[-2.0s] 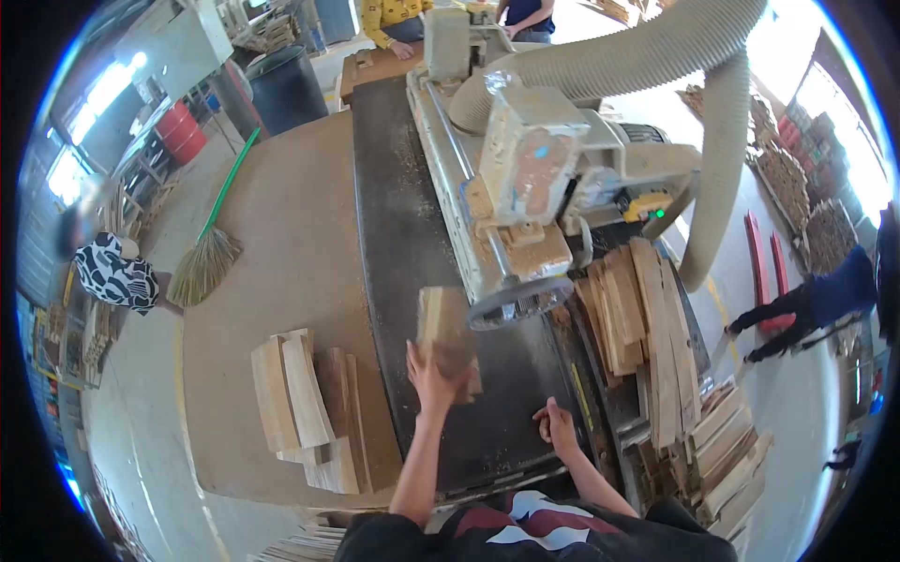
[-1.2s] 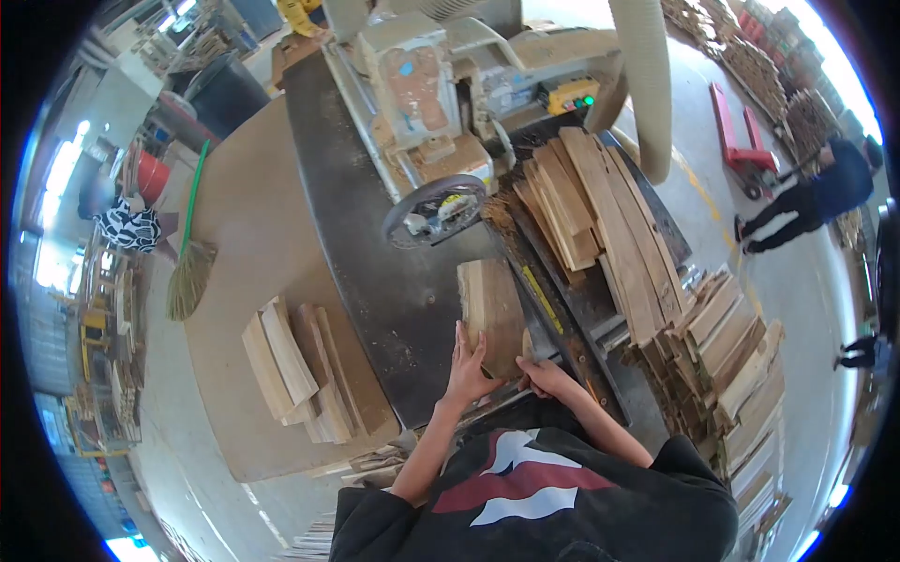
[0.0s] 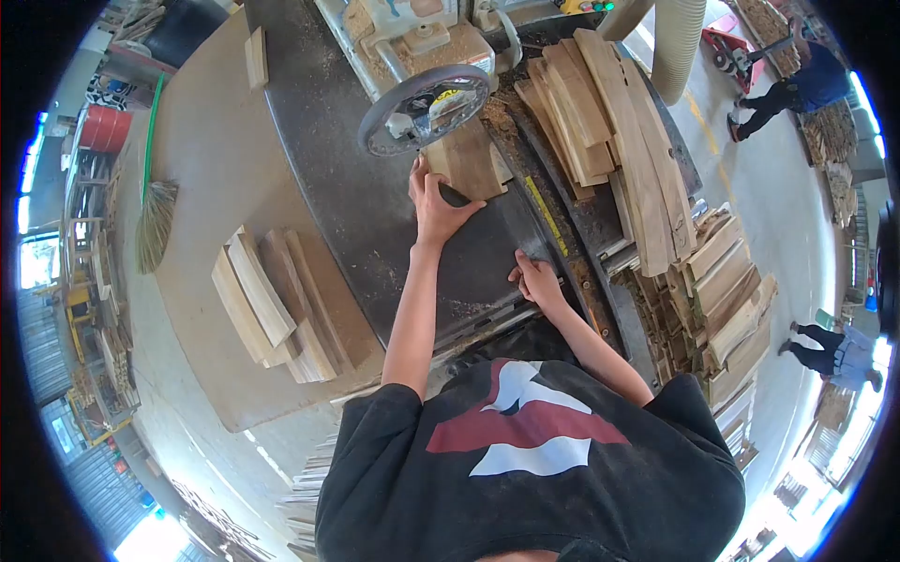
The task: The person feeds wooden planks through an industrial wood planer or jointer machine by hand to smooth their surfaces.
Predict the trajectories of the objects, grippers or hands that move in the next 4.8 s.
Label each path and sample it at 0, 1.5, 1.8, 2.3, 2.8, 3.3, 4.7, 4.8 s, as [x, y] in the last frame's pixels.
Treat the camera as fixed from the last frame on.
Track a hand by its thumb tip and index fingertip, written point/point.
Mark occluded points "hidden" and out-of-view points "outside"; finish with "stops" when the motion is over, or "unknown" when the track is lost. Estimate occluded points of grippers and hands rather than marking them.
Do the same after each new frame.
short narrow two-tone plank: [256, 59] [256, 59] [228, 100] [245, 204] [429, 218] [510, 150] hidden hidden
left hand: [477, 200]/[443, 176] [296, 127]/[282, 145] [275, 121]/[260, 129] [307, 224]/[326, 204] [466, 247]/[443, 237] [509, 212]/[501, 179] [467, 210]/[453, 222] [377, 239]/[374, 253]

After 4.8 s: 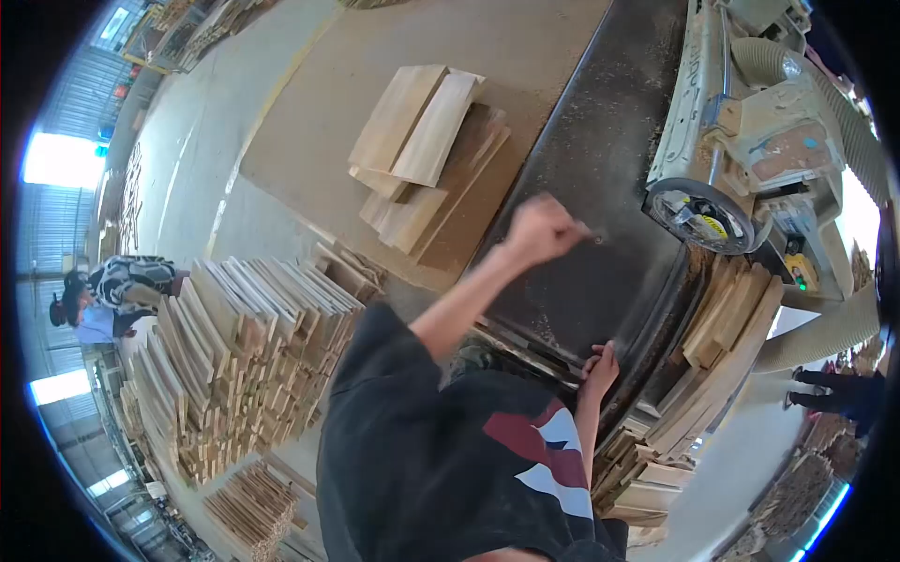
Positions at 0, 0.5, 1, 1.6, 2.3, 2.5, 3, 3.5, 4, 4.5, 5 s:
pale whitish plank: [439, 128] [442, 116] [582, 242] [651, 289] [667, 248] [668, 242] hidden hidden hidden hidden hidden
dark plank with knot hole: [446, 178] [446, 178] [446, 178] [446, 178] [446, 178] [446, 178] [446, 178] [446, 178] [463, 144] [547, 263] [569, 291]
left hand: [582, 230]/[567, 233] [443, 159]/[430, 131] [571, 263]/[566, 251] [621, 337]/[637, 310] [651, 269]/[667, 246] [657, 258]/[664, 244] [672, 222]/[666, 225] [533, 208]/[512, 213] [442, 198]/[438, 178] [537, 307]/[527, 300] [517, 371]/[535, 326]
right hand: [613, 342]/[595, 351] [615, 343]/[597, 353] [614, 343]/[594, 346] [620, 346]/[588, 351] [621, 343]/[590, 353] [621, 342]/[591, 352] [625, 342]/[595, 349] [612, 336]/[589, 348] [587, 319]/[574, 323] [546, 322]/[547, 303] [572, 331]/[577, 312]

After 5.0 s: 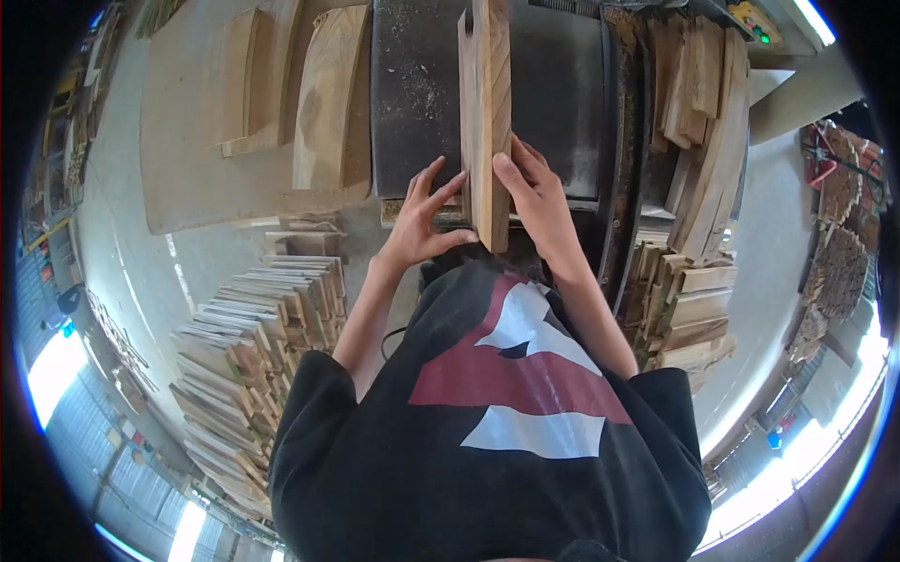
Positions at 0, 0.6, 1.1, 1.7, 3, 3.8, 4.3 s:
dark plank with knot hole: [488, 119] [525, 113] [557, 96] [557, 42] hidden hidden hidden
long yellowish plank: [330, 98] [330, 98] [330, 98] [330, 98] [338, 95] [548, 88] [577, 84]
left hand: [476, 236]/[467, 176] [485, 218]/[494, 169] [527, 186]/[535, 146] [536, 82]/[514, 25] [339, 155]/[306, 126] [545, 170]/[538, 124] [564, 172]/[581, 133]
right hand: [501, 156]/[502, 134] [572, 154]/[569, 147] [586, 178]/[562, 197] [589, 74]/[569, 91] [551, 64]/[543, 72] [572, 164]/[585, 140] [592, 173]/[562, 191]

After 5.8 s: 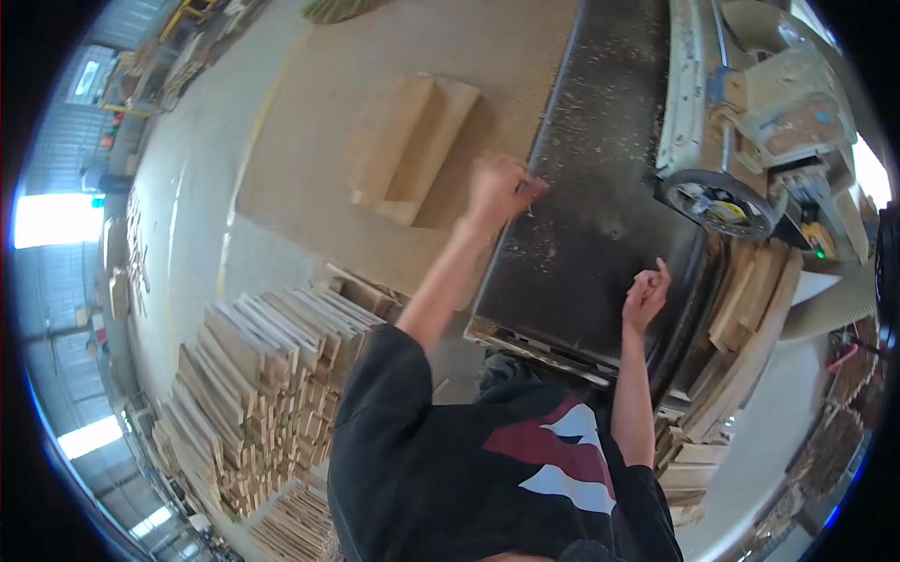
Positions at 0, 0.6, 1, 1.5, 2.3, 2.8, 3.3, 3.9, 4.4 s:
short tan striped plank: [390, 140] [430, 167] [557, 237] [636, 272] [669, 237] [674, 216] hidden hidden hidden
wide light tan plank: [429, 150] [429, 150] [429, 150] [429, 150] [429, 150] [429, 150] [429, 150] [424, 144] [504, 205]
left hand: [542, 189]/[531, 185] [389, 221]/[415, 190] [516, 288]/[540, 265] [599, 337]/[613, 308] [646, 271]/[660, 248] [661, 233]/[648, 230] [647, 283]/[638, 275] [443, 188]/[387, 145] [519, 263]/[469, 199]
right hand: [645, 271]/[658, 260] [650, 275]/[661, 265] [652, 304]/[650, 292] [615, 359]/[595, 371] [651, 324]/[628, 334] [651, 321]/[627, 332] [649, 322]/[626, 329] [642, 322]/[625, 330] [641, 324]/[626, 329]

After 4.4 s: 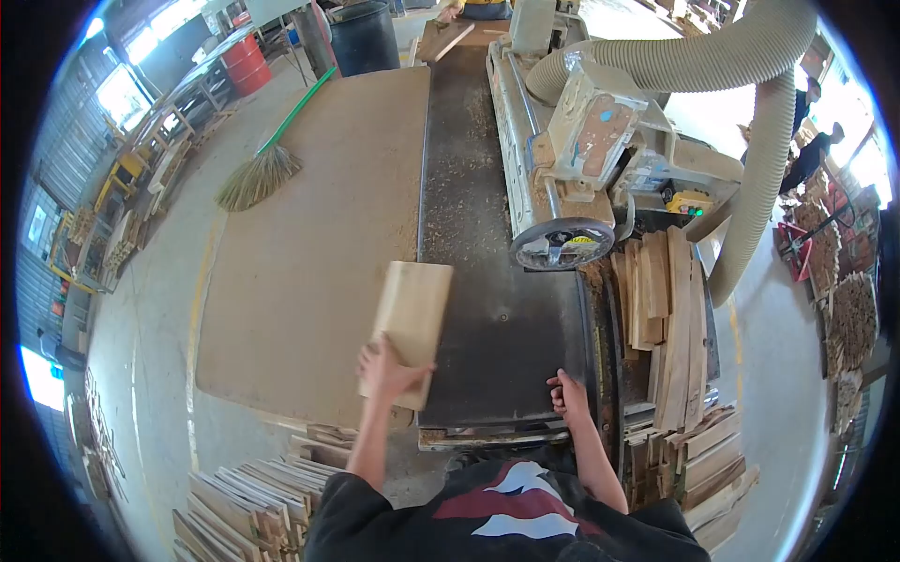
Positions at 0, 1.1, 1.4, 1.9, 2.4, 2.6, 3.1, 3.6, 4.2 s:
dark plank with knot hole: hidden [341, 210] [341, 210] [341, 210] [341, 210] [341, 210] [343, 222] [375, 300] [462, 350]
wide light tan plank: [408, 332] [550, 329] [549, 308] [547, 281] hidden hidden hidden hidden hidden
left hand: [431, 369]/[376, 335] [536, 396]/[519, 336] [532, 361]/[517, 304] [535, 312]/[513, 268] [508, 273]/[493, 282] [412, 225]/[397, 219] [337, 258]/[309, 245] [389, 362]/[364, 339] [434, 397]/[475, 378]
right hand: [560, 372]/[551, 383] [571, 382]/[557, 397] [569, 353]/[556, 368] [564, 300]/[556, 312] [542, 323]/[542, 324] [539, 327]/[543, 320] [535, 327]/[539, 323] [538, 324]/[540, 323] [555, 354]/[552, 350]

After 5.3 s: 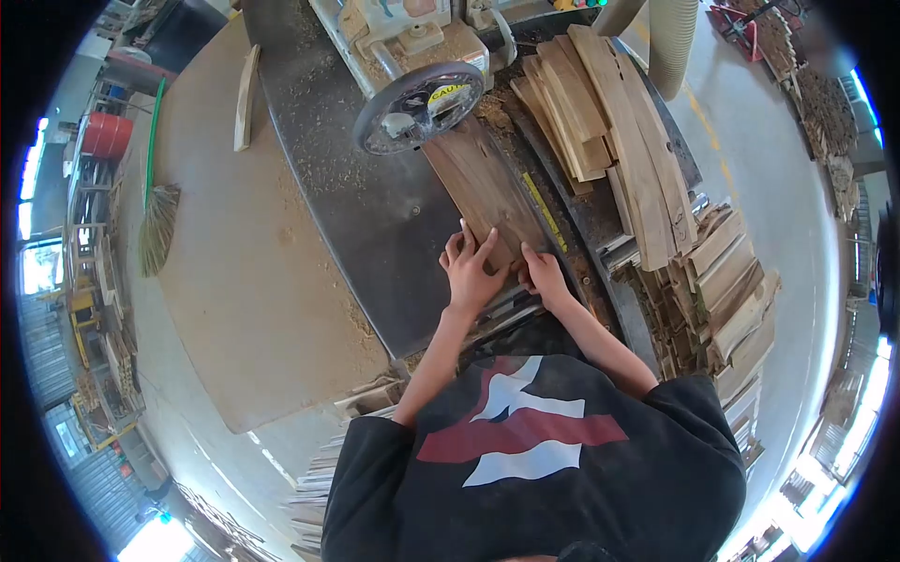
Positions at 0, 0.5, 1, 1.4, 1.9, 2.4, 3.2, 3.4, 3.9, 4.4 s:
dark plank with knot hole: [485, 192] [458, 148] hidden hidden hidden hidden hidden hidden hidden hidden
long yellowish plank: [246, 98] [246, 98] [246, 98] [255, 140] [234, 76] [242, 107] [350, 270] [419, 234] [496, 182] [477, 148]
short tan striped plank: hidden hidden hidden [215, 66] [215, 66] [215, 89] [295, 269] stops
left hand: [505, 266]/[496, 228] [462, 193]/[437, 164] [434, 163]/[420, 173] [253, 156]/[230, 149] [236, 74]/[218, 76] [243, 109]/[226, 105] [377, 305]/[354, 296] [480, 287]/[443, 257] [537, 251]/[510, 201] [501, 182]/[477, 139]
right hand: [525, 243]/[516, 270] [480, 166]/[474, 191] [449, 213]/[462, 219] [448, 211]/[455, 216] [457, 219]/[463, 224] [458, 222]/[472, 230] [456, 208]/[455, 211] [497, 200]/[488, 199] [552, 250]/[534, 266] [521, 231]/[509, 250]

